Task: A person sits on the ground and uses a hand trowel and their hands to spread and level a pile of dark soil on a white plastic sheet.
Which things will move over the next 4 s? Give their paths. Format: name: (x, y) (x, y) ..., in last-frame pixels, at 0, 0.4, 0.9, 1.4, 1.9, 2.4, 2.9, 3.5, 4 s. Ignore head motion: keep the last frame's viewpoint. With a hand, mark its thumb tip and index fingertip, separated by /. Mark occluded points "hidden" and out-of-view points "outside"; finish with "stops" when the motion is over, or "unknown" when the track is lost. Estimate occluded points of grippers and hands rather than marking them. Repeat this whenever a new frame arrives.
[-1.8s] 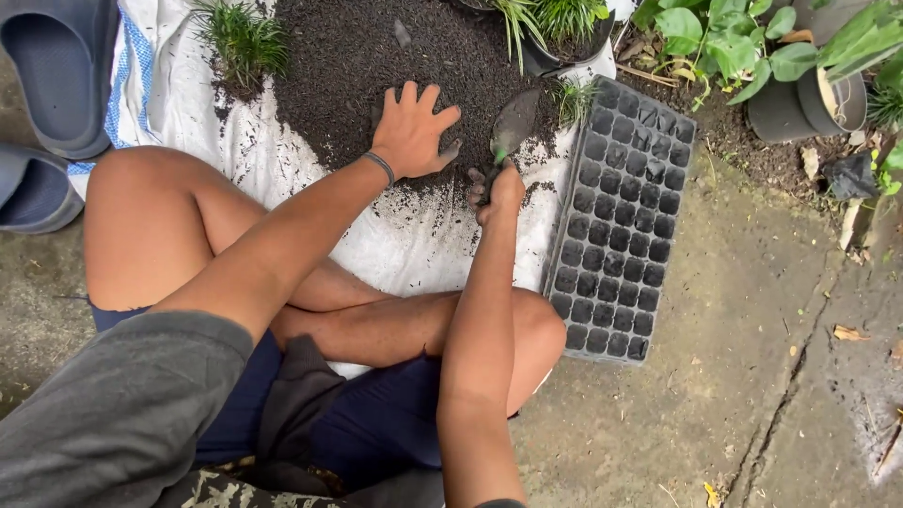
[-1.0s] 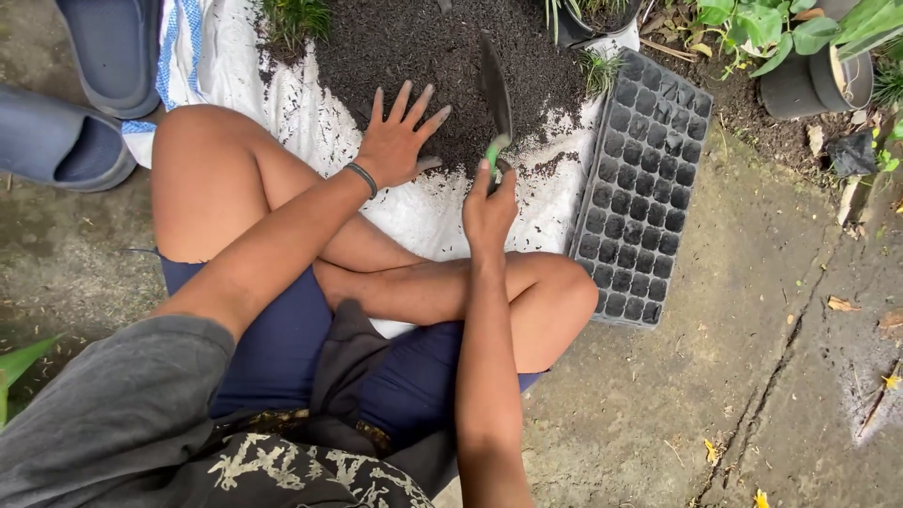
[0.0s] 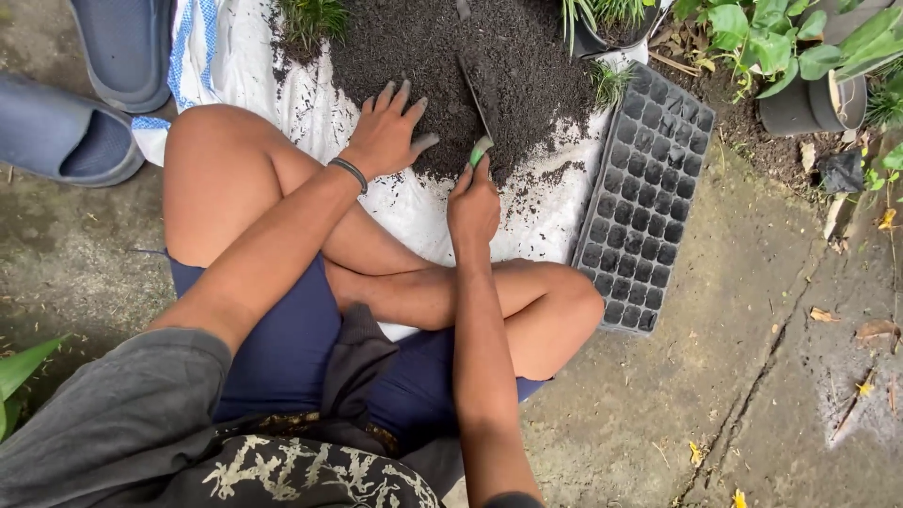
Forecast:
hand trowel with green handle: (483, 127) (496, 130) (483, 128) (441, 158) (465, 166) (574, 133) (574, 143) (576, 143) (566, 143)
left hand: (433, 138)/(420, 100) (424, 166)/(408, 81) (390, 153)/(396, 94) (359, 108)/(381, 79) (379, 135)/(381, 95) (478, 226)/(507, 194) (505, 134)/(525, 105) (440, 156)/(476, 128) (435, 155)/(471, 129)
right hand: (469, 173)/(484, 157) (489, 174)/(496, 161) (488, 171)/(491, 157) (463, 197)/(460, 185) (489, 203)/(486, 196) (569, 176)/(567, 170) (566, 176)/(560, 176) (569, 176)/(565, 178) (561, 177)/(556, 179)

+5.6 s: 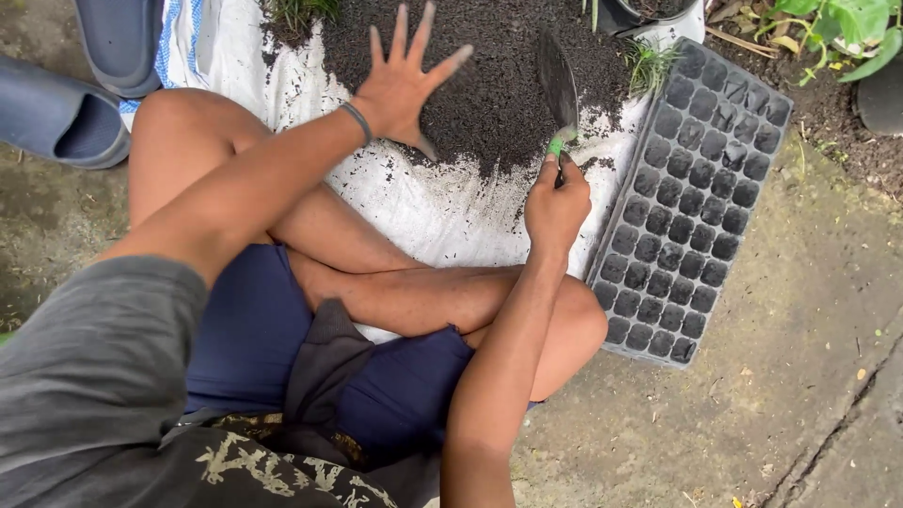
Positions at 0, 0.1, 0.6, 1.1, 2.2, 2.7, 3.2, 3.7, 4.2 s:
hand trowel with green handle: (563, 116) (558, 114) (558, 110) (489, 116) (510, 95) (573, 135) (563, 142) (580, 108) (534, 95)
left hand: (434, 158)/(471, 44) (442, 149)/(477, 40) (421, 61)/(467, 1) (402, 21)/outside (396, 136)/(428, 18) (429, 117)/(505, 57) (486, 67)/(532, 50) (464, 59)/(509, 24) (427, 120)/outside
right hand: (554, 161)/(550, 157) (548, 162)/(548, 159) (548, 160)/(548, 154) (493, 174)/(499, 162) (526, 152)/(527, 138) (573, 171)/(553, 185) (555, 163)/(538, 167) (560, 144)/(557, 139) (531, 141)/(535, 132)

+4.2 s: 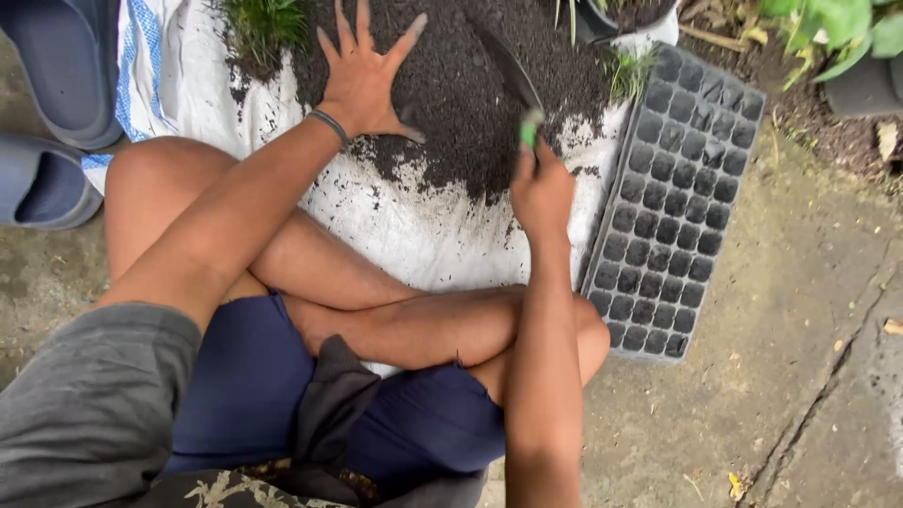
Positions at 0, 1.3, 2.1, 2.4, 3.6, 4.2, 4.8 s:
hand trowel with green handle: (526, 104) (509, 77) (579, 122) (576, 113) (521, 146) (568, 132) (532, 135)
right hand: (528, 151)/(530, 140) (504, 116)/(497, 122) (571, 166)/(560, 175) (566, 154)/(556, 159) (532, 159)/(530, 163) (554, 171)/(544, 176) (529, 153)/(514, 158)

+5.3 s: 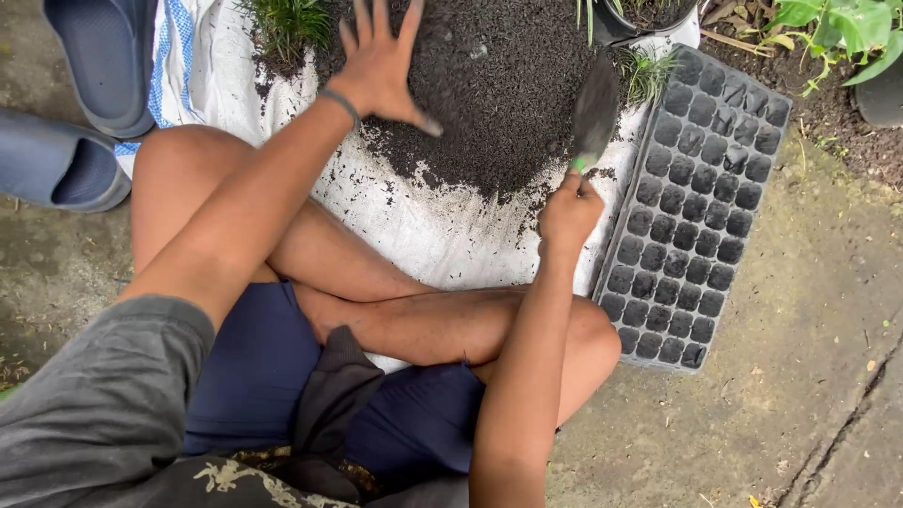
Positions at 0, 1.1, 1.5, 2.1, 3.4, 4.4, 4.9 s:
hand trowel with green handle: (590, 135) (578, 93) (525, 181) (532, 147) (591, 120) (594, 145) (587, 132)
left hand: (438, 131)/outside (453, 50)/outside (470, 186)/(469, 70) (443, 78)/(481, 42) (435, 69)/(460, 22) (521, 151)/(548, 114) (466, 192)/(498, 159)
right hand: (568, 174)/(560, 172) (552, 147)/(558, 137) (518, 197)/(499, 205) (522, 171)/(503, 181) (575, 170)/(578, 171) (579, 174)/(566, 178) (569, 171)/(559, 170)

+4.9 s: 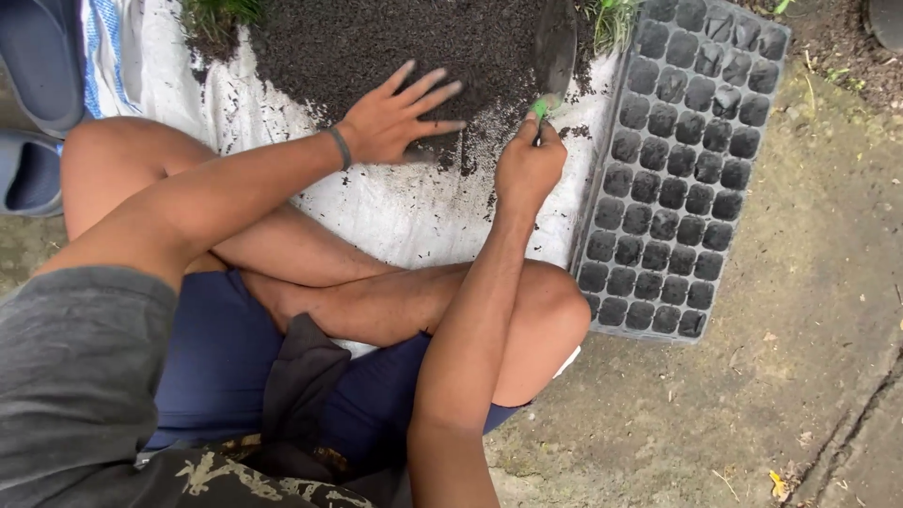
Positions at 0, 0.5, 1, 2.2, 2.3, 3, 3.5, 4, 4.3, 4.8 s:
hand trowel with green handle: (550, 79) (544, 75) (544, 71) (493, 100) (485, 95) (511, 2) (436, 16) (524, 74) (480, 93) (505, 60)
left hand: (435, 160)/(465, 121) (426, 127)/(460, 54) (372, 45)/(400, 24) (406, 78)/outside (391, 67)/outside (388, 83)/outside (406, 93)/outside (387, 96)/outside (401, 92)/outside (384, 47)/outside
right hand: (533, 123)/(527, 125) (529, 121)/(528, 121) (530, 119)/(531, 118) (487, 126)/(472, 138) (482, 122)/(463, 138) (493, 55)/(490, 76) (430, 65)/(445, 67) (523, 123)/(517, 131) (481, 114)/(464, 131) (492, 96)/(493, 105)

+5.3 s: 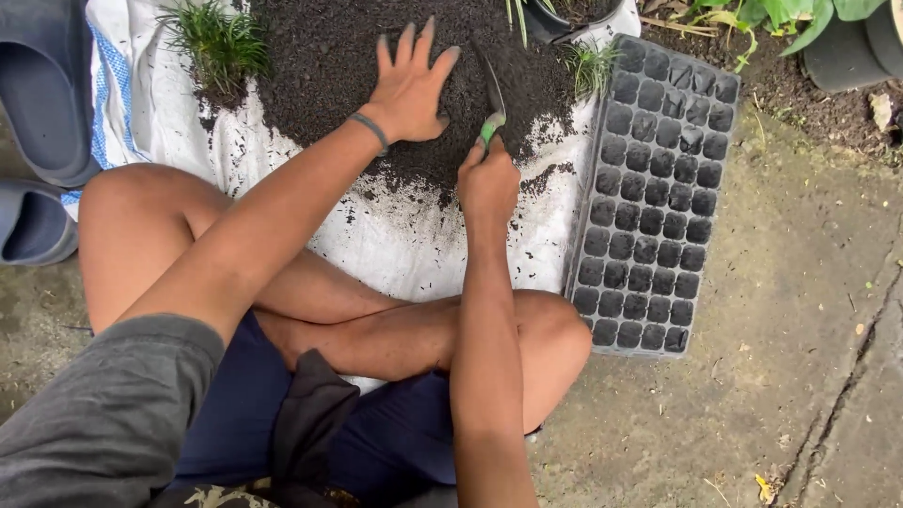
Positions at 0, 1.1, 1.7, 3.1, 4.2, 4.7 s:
hand trowel with green handle: (495, 107) (494, 118) (477, 93) (477, 130) (473, 145) (475, 142)
left hand: (433, 121)/(448, 47) (391, 101)/(424, 29) (376, 148)/(370, 49) (336, 98)/(351, 42) (387, 150)/(374, 58) (382, 143)/(365, 52)
right hand: (481, 148)/(484, 149) (484, 155)/(472, 161) (476, 141)/(473, 142) (453, 184)/(463, 179) (461, 183)/(469, 182) (461, 183)/(455, 187)

